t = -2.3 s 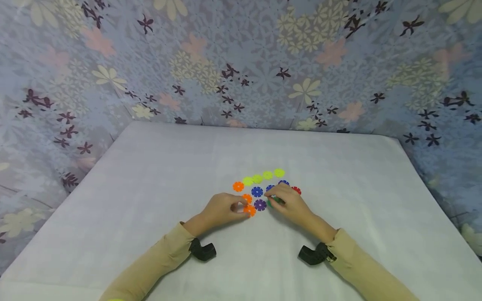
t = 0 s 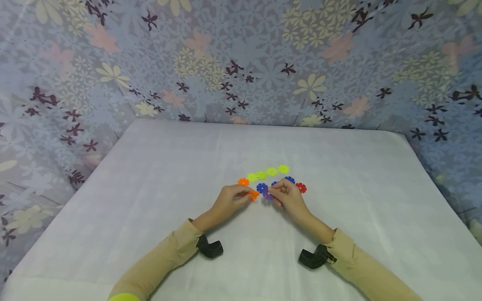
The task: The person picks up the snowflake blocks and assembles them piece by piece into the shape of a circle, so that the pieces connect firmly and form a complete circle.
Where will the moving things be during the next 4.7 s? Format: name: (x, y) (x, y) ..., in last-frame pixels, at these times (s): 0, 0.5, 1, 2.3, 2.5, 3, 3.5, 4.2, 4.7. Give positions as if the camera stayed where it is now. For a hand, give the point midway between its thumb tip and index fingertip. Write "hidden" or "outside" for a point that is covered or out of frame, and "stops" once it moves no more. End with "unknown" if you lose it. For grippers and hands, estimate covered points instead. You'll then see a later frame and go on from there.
purple snowflake block: (268, 193) (267, 192) (266, 193) (263, 197) (261, 192) (257, 191) (258, 194) stops
green snowflake block: (278, 199) (278, 199) (278, 199) (278, 199) (278, 199) (278, 199) (279, 197) (270, 193) (269, 194)
right hand: (275, 189) (275, 188) (274, 190) (270, 194) (272, 189) (280, 192) (281, 197) (277, 193) (277, 198)

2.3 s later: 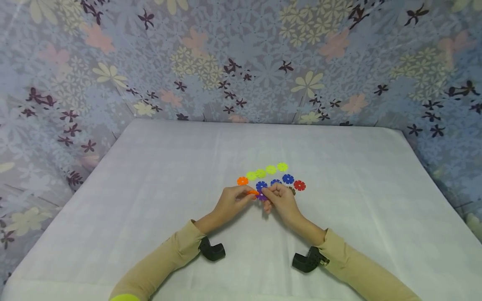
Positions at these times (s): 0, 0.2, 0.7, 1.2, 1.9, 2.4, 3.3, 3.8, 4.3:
green snowflake block: hidden hidden (277, 197) (278, 195) (269, 191) (268, 192) stops
right hand: (269, 192) (271, 187) (279, 190) (280, 195) (276, 191) (276, 195) stops

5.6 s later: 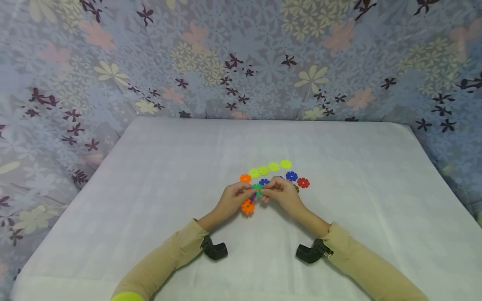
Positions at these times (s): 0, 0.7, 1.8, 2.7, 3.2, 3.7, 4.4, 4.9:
orange snowflake block: hidden (253, 191) (260, 185) (259, 181) (259, 185) stops
right hand: (269, 190) (258, 190) (265, 185) (265, 182) (264, 186) (264, 188) (267, 182) (267, 183)

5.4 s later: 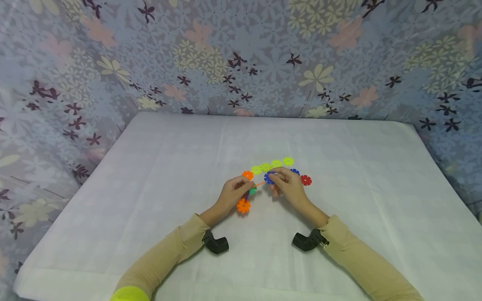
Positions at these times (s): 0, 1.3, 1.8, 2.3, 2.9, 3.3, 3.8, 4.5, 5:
orange snowflake block: (243, 206) (245, 207) (252, 218) (250, 223) (246, 223) (246, 221) (249, 220) (251, 217) (248, 220)
purple snowflake block: (247, 197) (249, 199) (253, 208) (249, 213) (244, 213) (245, 211) (247, 210) (248, 207) (245, 211)
green snowflake block: (252, 191) (254, 193) (254, 200) (249, 204) (243, 203) (244, 202) (244, 202) (246, 200) (243, 203)
orange snowflake block: (259, 185) (260, 187) (259, 192) (255, 195) (248, 195) stops
blue snowflake block: (269, 178) (268, 184) (265, 187) (260, 189) (254, 189) (254, 186) (254, 185) (253, 183) (253, 187)
orange snowflake block: (247, 176) (247, 176) (247, 176) (247, 176) (247, 176) (248, 177) (262, 183) (264, 178) (262, 184)
right hand: (274, 175) (271, 181) (270, 181) (270, 182) (265, 185) (260, 186) (263, 187) (269, 182) (268, 188)

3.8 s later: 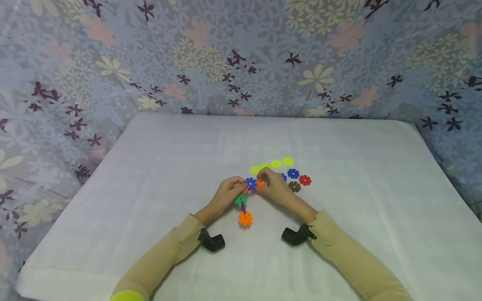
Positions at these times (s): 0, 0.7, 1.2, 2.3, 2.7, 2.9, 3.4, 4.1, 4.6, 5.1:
orange snowflake block: (246, 218) (247, 215) (244, 219) (249, 218) (247, 220) (249, 220) (250, 221) (258, 224) stops
purple snowflake block: (243, 208) (244, 205) (241, 210) (245, 208) (243, 211) (245, 211) (246, 213) (251, 217) stops
green snowflake block: (241, 200) (242, 198) (240, 201) (241, 200) (240, 201) (241, 201) (241, 205) (244, 209) stops
lime yellow snowflake block: (255, 170) (255, 170) (255, 170) (255, 170) (255, 170) (255, 170) (255, 170) (255, 170) (256, 180) (266, 183)

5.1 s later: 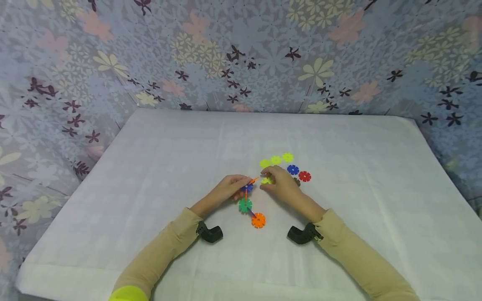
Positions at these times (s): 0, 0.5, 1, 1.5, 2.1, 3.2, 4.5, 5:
orange snowflake block: (258, 221) (259, 221) (259, 221) (251, 221) (254, 229) (260, 229) stops
purple snowflake block: (252, 213) (252, 214) (252, 214) (246, 213) (249, 220) (253, 221) stops
green snowflake block: (246, 205) (245, 206) (246, 206) (240, 205) (245, 211) (245, 214) (247, 216) (247, 218)
orange snowflake block: (246, 195) (246, 196) (247, 196) (243, 196) (246, 202) (246, 204) stops
blue snowflake block: (248, 188) (249, 190) (249, 189) (248, 190) (251, 196) (247, 196) stops
lime yellow snowflake block: (266, 180) (264, 175) (263, 173) (261, 179) (265, 184) (257, 180) stops
right hand: (266, 180) (270, 170) (271, 170) (268, 177) (272, 181) (265, 175) (276, 182) (275, 186)

